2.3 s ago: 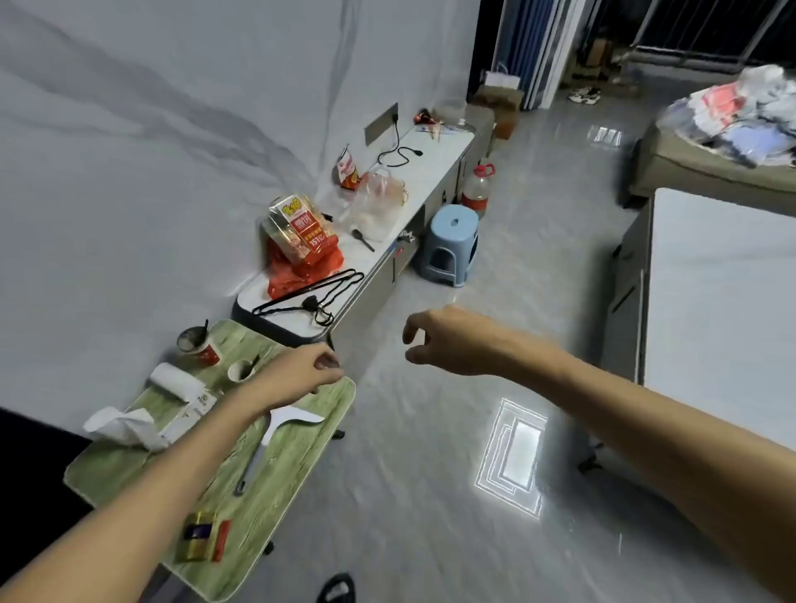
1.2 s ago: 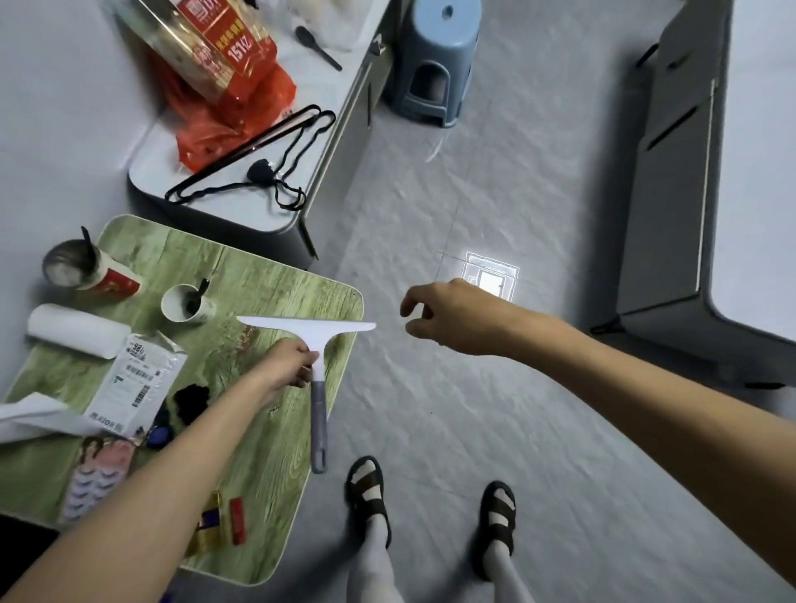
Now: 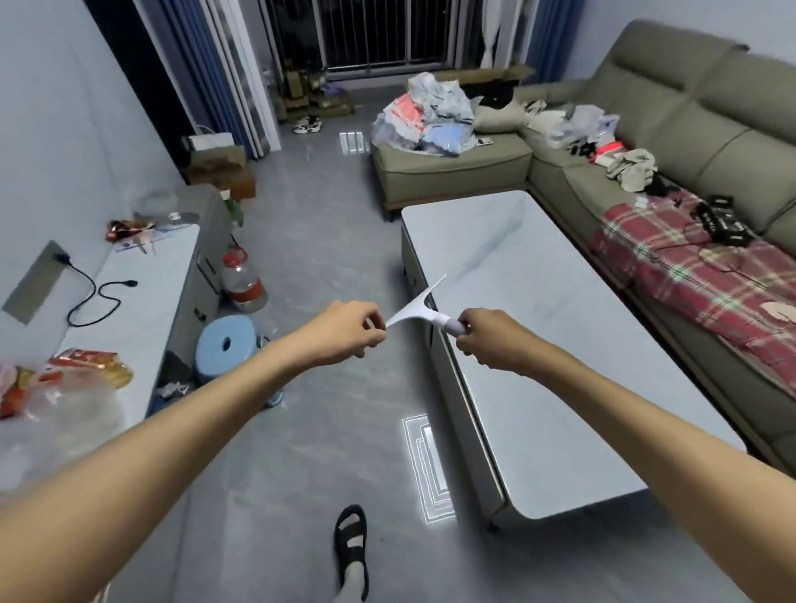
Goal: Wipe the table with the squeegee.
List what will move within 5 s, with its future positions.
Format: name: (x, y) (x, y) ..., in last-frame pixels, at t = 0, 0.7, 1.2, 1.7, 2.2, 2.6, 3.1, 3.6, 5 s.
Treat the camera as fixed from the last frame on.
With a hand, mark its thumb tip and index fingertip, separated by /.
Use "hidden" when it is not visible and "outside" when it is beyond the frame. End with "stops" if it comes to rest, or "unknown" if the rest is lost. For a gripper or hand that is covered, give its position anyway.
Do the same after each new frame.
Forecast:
white squeegee with gray handle: (429, 316) (465, 158) (484, 134) (495, 161) (521, 182) (519, 187) (536, 197) (515, 203) (484, 194)
left hand: (377, 328)/(379, 331) (422, 160)/(417, 161) (445, 128)/(444, 133) (462, 151)/(457, 153) (471, 215)/(473, 201) (472, 215)/(474, 205) (472, 215)/(473, 205) (473, 214)/(473, 204) (451, 196)/(446, 199)
right hand: (463, 330)/(463, 333) (473, 164)/(478, 180) (490, 136)/(494, 149) (488, 160)/(491, 164) (518, 186)/(522, 186) (519, 192)/(519, 193) (531, 196)/(532, 199) (515, 196)/(514, 198) (485, 198)/(488, 198)

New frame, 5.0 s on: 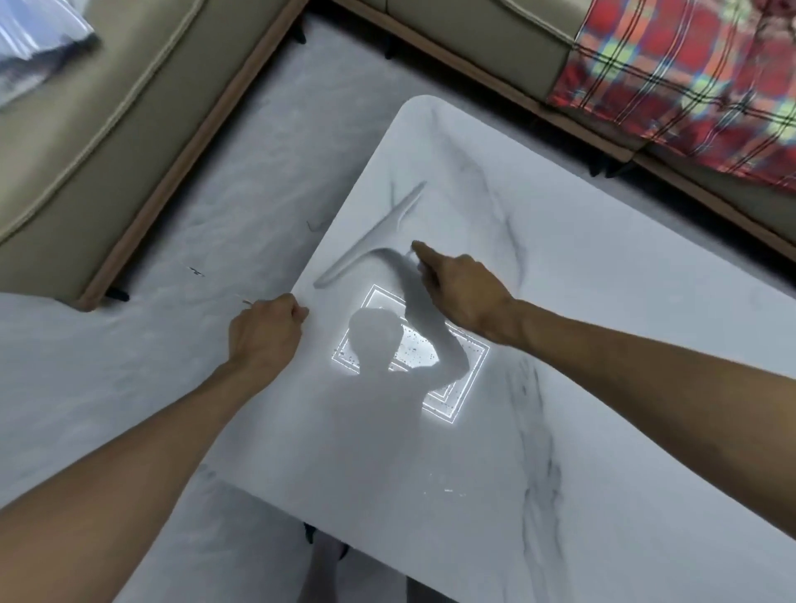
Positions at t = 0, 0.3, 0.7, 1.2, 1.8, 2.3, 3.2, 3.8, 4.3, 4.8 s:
white squeegee with gray handle: (398, 244) (457, 308) (335, 312) (326, 394) (339, 418) (263, 463) (316, 480) (385, 539) (492, 533) (507, 528)
left hand: (297, 304)/(289, 319) (277, 328)/(276, 339) (255, 374)/(254, 352) (215, 370)/(219, 360) (203, 422)/(202, 402) (188, 455)/(179, 417) (280, 475)/(258, 423) (327, 469)/(309, 434) (339, 470)/(316, 429) (339, 478)/(332, 458)
right hand: (435, 280)/(424, 253) (505, 336)/(482, 302) (374, 334)/(357, 305) (357, 401)/(332, 378) (381, 410)/(345, 397) (307, 449)/(280, 436) (372, 478)/(349, 458) (430, 534)/(405, 512) (550, 533)/(514, 512) (565, 512)/(526, 503)

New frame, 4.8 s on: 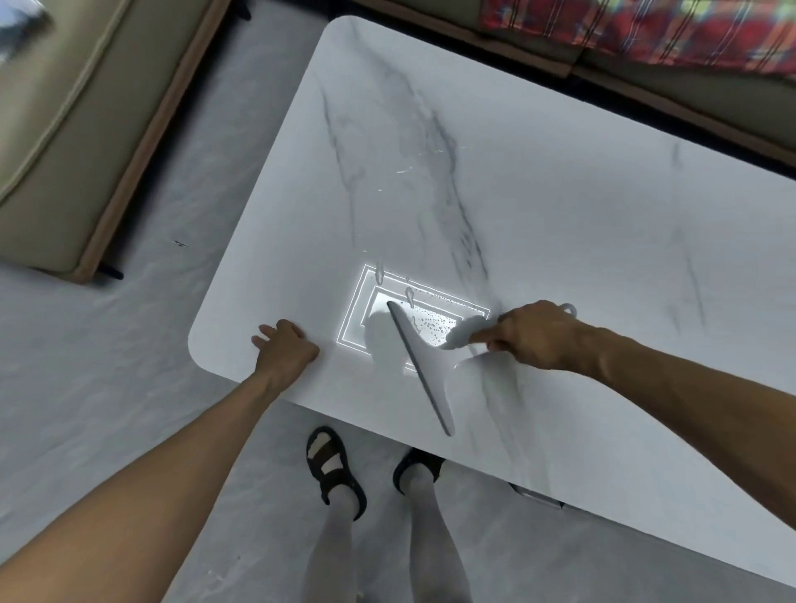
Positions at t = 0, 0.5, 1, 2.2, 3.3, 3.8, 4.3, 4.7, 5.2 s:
white squeegee with gray handle: (450, 357) (252, 377) (330, 363) (501, 374) (310, 338) (303, 274) (526, 261) (324, 267) (334, 221)
left hand: (307, 353)/(301, 340) (170, 346)/(188, 357) (232, 362)/(235, 340) (391, 367)/(385, 352) (230, 301)/(229, 311) (257, 282)/(251, 264) (348, 281)/(339, 263) (264, 250)/(257, 239) (280, 244)/(268, 228)
right hand: (498, 332)/(464, 334) (284, 362)/(272, 358) (375, 357)/(354, 349) (541, 379)/(518, 363) (346, 328)/(351, 323) (333, 266)/(345, 269) (558, 259)/(569, 275) (346, 263)/(361, 261) (367, 218)/(376, 222)

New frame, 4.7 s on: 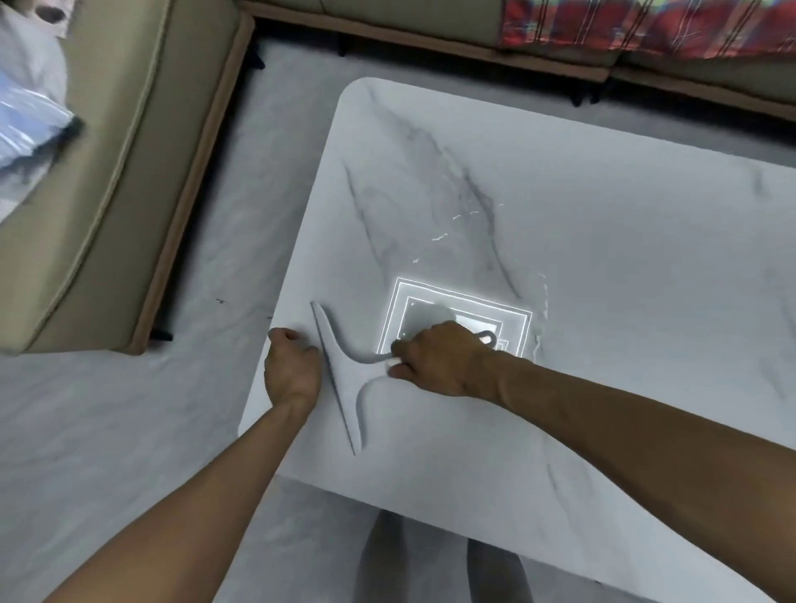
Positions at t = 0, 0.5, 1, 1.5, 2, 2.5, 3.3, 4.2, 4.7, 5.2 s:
white squeegee with gray handle: (367, 370) (373, 311) (577, 250) (456, 110) (587, 216) (606, 222) (668, 218) (604, 277) (667, 189) (522, 270)
left hand: (304, 350)/(296, 339) (319, 340)/(306, 322) (418, 304)/(368, 236) (418, 300)/(363, 226) (419, 300)/(364, 227) (433, 312)/(389, 238) (474, 341)/(461, 244) (475, 342)/(463, 245) (446, 350)/(433, 262) (437, 356)/(416, 272)
right hand: (391, 367)/(405, 355) (407, 309)/(416, 305) (612, 264)/(621, 295) (482, 141)/(476, 145) (631, 229)/(615, 221) (640, 256)/(630, 235) (695, 258)/(687, 240) (654, 316)/(631, 279) (703, 212)/(688, 199) (566, 302)/(546, 262)

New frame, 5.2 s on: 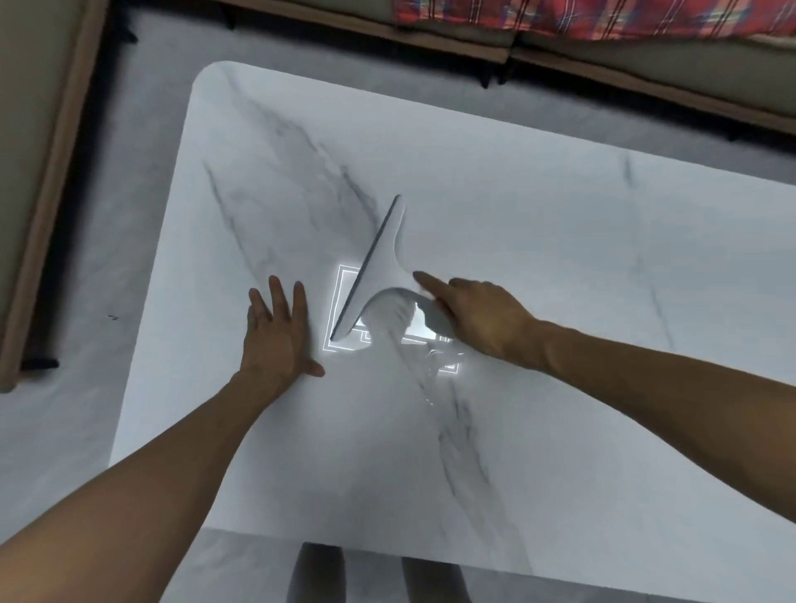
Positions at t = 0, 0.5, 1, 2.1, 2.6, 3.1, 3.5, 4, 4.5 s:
white squeegee with gray handle: (397, 277) (499, 251) (348, 321) (447, 412) (567, 402) (486, 499) (466, 522) (445, 495) (384, 533)
left hand: (326, 371)/(294, 283) (321, 370)/(294, 284) (253, 386)/(250, 350) (372, 414)/(349, 336) (386, 434)/(389, 380) (355, 494)/(340, 445) (321, 505)/(318, 457) (300, 533)/(301, 482) (283, 528)/(286, 482)
right hand: (441, 307)/(420, 267) (546, 267)/(530, 243) (388, 347)/(371, 318) (499, 413)/(476, 392) (614, 421)/(596, 395) (535, 498)/(510, 478) (495, 526)/(469, 502) (485, 503)/(462, 481) (414, 539)/(394, 512)

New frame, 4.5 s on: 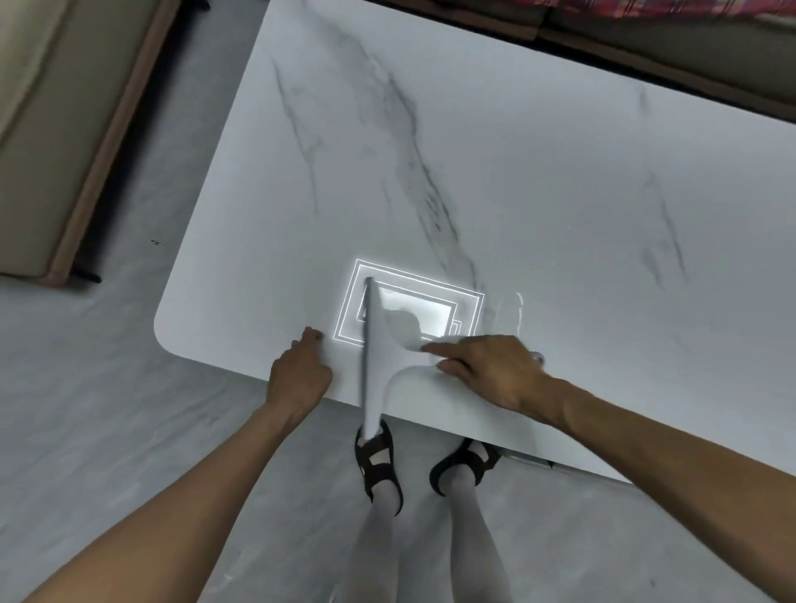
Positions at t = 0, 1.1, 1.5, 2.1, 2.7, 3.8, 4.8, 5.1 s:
white squeegee with gray handle: (405, 358) (446, 414) (625, 379) (622, 422) (430, 408) (627, 443) (383, 389) (434, 340)
left hand: (310, 366)/(315, 334) (372, 380)/(374, 336) (474, 382)/(457, 345) (484, 380)/(461, 349) (355, 407)/(339, 375) (514, 398)/(516, 377) (330, 384)/(315, 369) (362, 361)/(355, 334)
right hand: (434, 360)/(415, 345) (479, 414)/(458, 397) (673, 382)/(646, 366) (659, 420)/(630, 406) (463, 406)/(440, 390) (663, 440)/(634, 425) (407, 377)/(400, 369) (463, 335)/(454, 333)

